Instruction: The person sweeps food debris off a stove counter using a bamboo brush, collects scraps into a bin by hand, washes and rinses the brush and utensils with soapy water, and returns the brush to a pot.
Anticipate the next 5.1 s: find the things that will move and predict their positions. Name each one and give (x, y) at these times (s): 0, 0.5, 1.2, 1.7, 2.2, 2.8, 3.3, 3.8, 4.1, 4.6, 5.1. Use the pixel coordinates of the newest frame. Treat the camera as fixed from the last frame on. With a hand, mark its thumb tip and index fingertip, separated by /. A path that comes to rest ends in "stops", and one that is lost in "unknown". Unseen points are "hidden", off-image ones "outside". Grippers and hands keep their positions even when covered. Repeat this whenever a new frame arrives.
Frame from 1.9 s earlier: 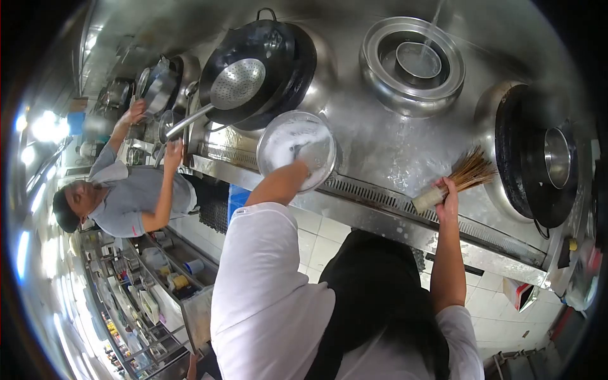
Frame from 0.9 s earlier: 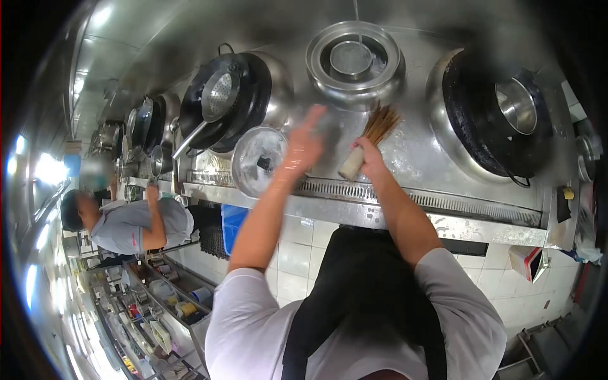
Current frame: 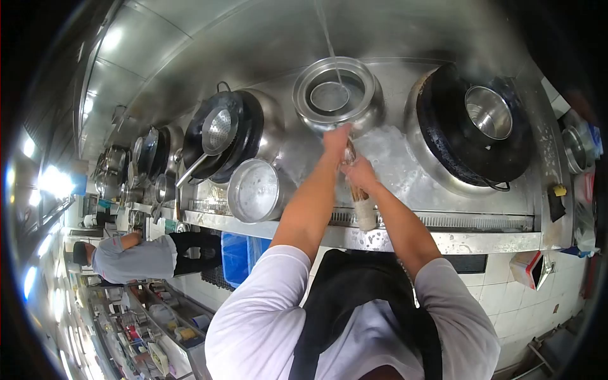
bamboo wok brush: (358, 185) (344, 159) (353, 191) (338, 177) (345, 145) (348, 153) (349, 171) (347, 190) (357, 180) (381, 160) (382, 146)
small steel water scoop pot: (330, 97) (330, 97) (330, 97) (330, 97) (330, 97) (330, 97) (330, 97) (330, 97) (330, 97) (330, 97) (342, 91)
left hand: (352, 126)/(342, 129) (341, 137)/(339, 143) (330, 133)/(321, 139) (250, 172)/(262, 167) (328, 166)/(317, 138) (352, 166)/(340, 148) (345, 145)/(344, 146) (318, 146)/(321, 151) (279, 131)/(271, 135) (324, 99)/(325, 101) (328, 95)/(325, 93)
right hand: (344, 166)/(348, 165) (336, 167)/(348, 161) (342, 169)/(345, 170) (332, 152)/(333, 155) (332, 135)/(329, 137) (353, 128)/(350, 136) (333, 176)/(338, 169) (341, 187)/(347, 180) (346, 171)/(346, 174) (383, 163)/(376, 166) (391, 154)/(400, 142)

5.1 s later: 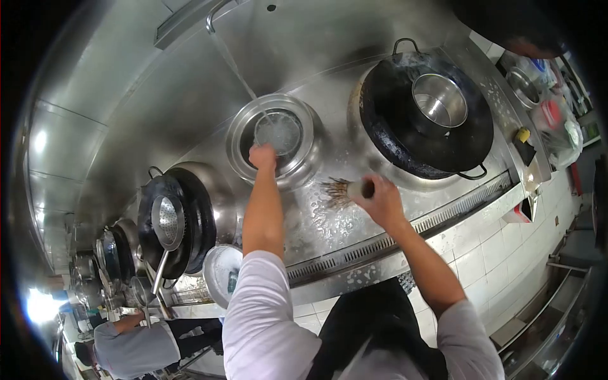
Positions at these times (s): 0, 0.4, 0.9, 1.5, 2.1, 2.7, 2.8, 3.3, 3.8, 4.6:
bamboo wok brush: (348, 191) (331, 191) (332, 181) (334, 180) (349, 216) (349, 173) (354, 207) (360, 192) (350, 197) (361, 200)
small steel water scoop pot: (277, 133) (283, 101) (302, 78) (291, 84) (261, 140) stops
left hand: (265, 145)/(261, 143) (281, 127)/(272, 121) (310, 106)/(307, 100) (284, 113)/(287, 112) (352, 211)/(356, 207) (353, 212)/(335, 185) (354, 236)/(343, 212) (362, 224)/(346, 193) (349, 210)/(346, 202) (358, 234)/(348, 214)
right hand: (360, 196)/(365, 179) (304, 168)/(300, 154) (318, 150)/(314, 141) (325, 157)/(318, 147) (346, 246)/(365, 218) (454, 329)/(463, 328) (445, 343)/(448, 342) (438, 348)/(439, 347) (434, 333)/(436, 331) (412, 257)/(410, 247)

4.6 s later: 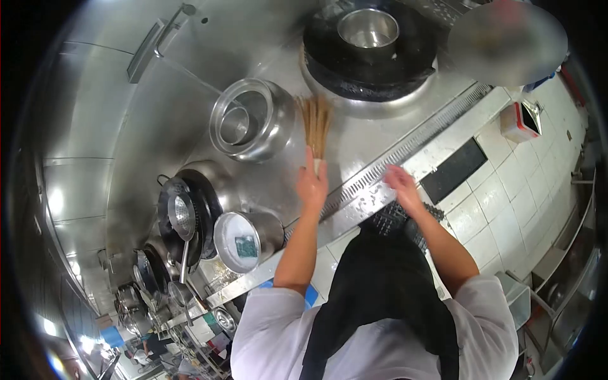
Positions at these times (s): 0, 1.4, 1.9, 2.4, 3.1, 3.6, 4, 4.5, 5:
bamboo wok brush: (315, 133) (269, 106) (292, 103) (324, 146) (507, 101) (480, 79) (495, 65) (574, 200) hidden
small steel water scoop pot: (237, 125) (243, 76) (263, 49) (240, 122) stops
left hand: (323, 164)/(309, 149) (256, 90)/(254, 85) (248, 65)/(249, 58) (262, 131)/(256, 133) (509, 141)/(497, 104) (487, 113)/(472, 85) (501, 96)/(490, 68) (567, 211)/(564, 206) unknown
right hand: (388, 174)/(387, 167) (273, 92)/(263, 94) (291, 78)/(285, 82) (310, 151)/(315, 151) (501, 281)/(503, 276) (407, 356)/(403, 355) (438, 344)/(435, 340) (445, 341)/(443, 338) (480, 347)/(479, 343)

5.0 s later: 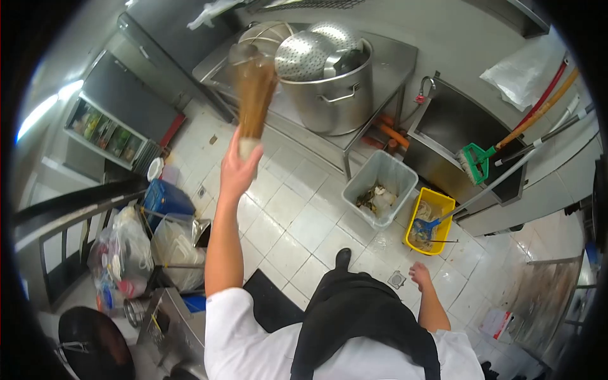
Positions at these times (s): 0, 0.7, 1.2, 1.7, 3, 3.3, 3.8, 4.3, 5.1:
bamboo wok brush: (253, 106) (351, 55) (351, 61) (349, 63) hidden hidden hidden hidden hidden
left hand: (262, 149)/(242, 126) (334, 68)/(340, 67) (334, 82)/(351, 76) (340, 71)/(336, 59) (434, 368)/(438, 370) outside (408, 323)/(407, 318) outside outside
right hand: (414, 264)/(412, 262) (387, 322)/(388, 320) (352, 343)/(349, 341) (367, 346)/(366, 343) (366, 356)/(367, 352) (337, 377)/(338, 374) (278, 349)/(277, 348) outside outside

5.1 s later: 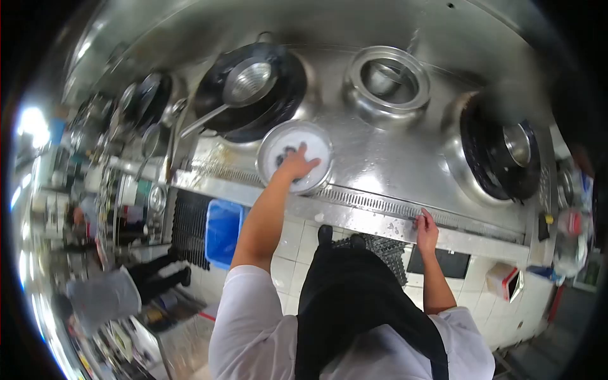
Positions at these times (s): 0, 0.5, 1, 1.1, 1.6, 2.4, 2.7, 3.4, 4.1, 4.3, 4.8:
green scouring pad: (286, 156) (293, 157) (302, 149) (306, 156) (307, 160) hidden hidden hidden hidden hidden hidden
small steel water scoop pot: (384, 78) (384, 78) (384, 78) (384, 78) (384, 78) (384, 78) (384, 78) (400, 85) (439, 52) (384, 74) (386, 81)
left hand: (316, 160)/(303, 145) (289, 164)/(288, 162) (302, 155)/(302, 145) (307, 163)/(302, 147) (308, 162)/(299, 161) (316, 165)/(311, 161) (333, 120)/(335, 117) (410, 75)/(409, 73) (458, 68)/(457, 65) (413, 74)/(409, 71) (307, 146)/(299, 134)
right hand: (423, 217)/(425, 209) (413, 218)/(417, 215) (517, 221)/(517, 220) (530, 199)/(532, 200) (512, 155)/(518, 150) (453, 217)/(453, 211) (455, 224)/(456, 220) (457, 169)/(455, 165) (454, 87)/(450, 85) (441, 113)/(440, 110) (454, 204)/(457, 196)

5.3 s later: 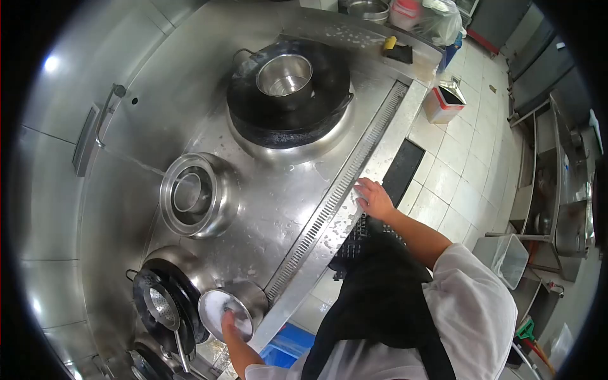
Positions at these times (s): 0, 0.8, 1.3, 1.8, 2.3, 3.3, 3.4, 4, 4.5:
black and yellow scrubbing sheets: (397, 50) (395, 52) (402, 85) (307, 201) (293, 222) (293, 222) (293, 222) (293, 222) hidden
left hand: (235, 312)/(233, 310) (238, 293)/(233, 304) (228, 309)/(225, 313) (242, 309)/(229, 309) (248, 307)/(244, 308) (237, 280)/(236, 286) (232, 278)/(232, 284) (402, 184)/(401, 176) (450, 136)/(448, 133)
right hand: (362, 198)/(359, 185) (406, 62)/(400, 60) (416, 87)/(416, 86) (331, 204)/(330, 200) (368, 206)/(366, 199) (447, 247)/(446, 247) (450, 250)/(449, 250) (496, 205)/(492, 205) (539, 164)/(539, 165)

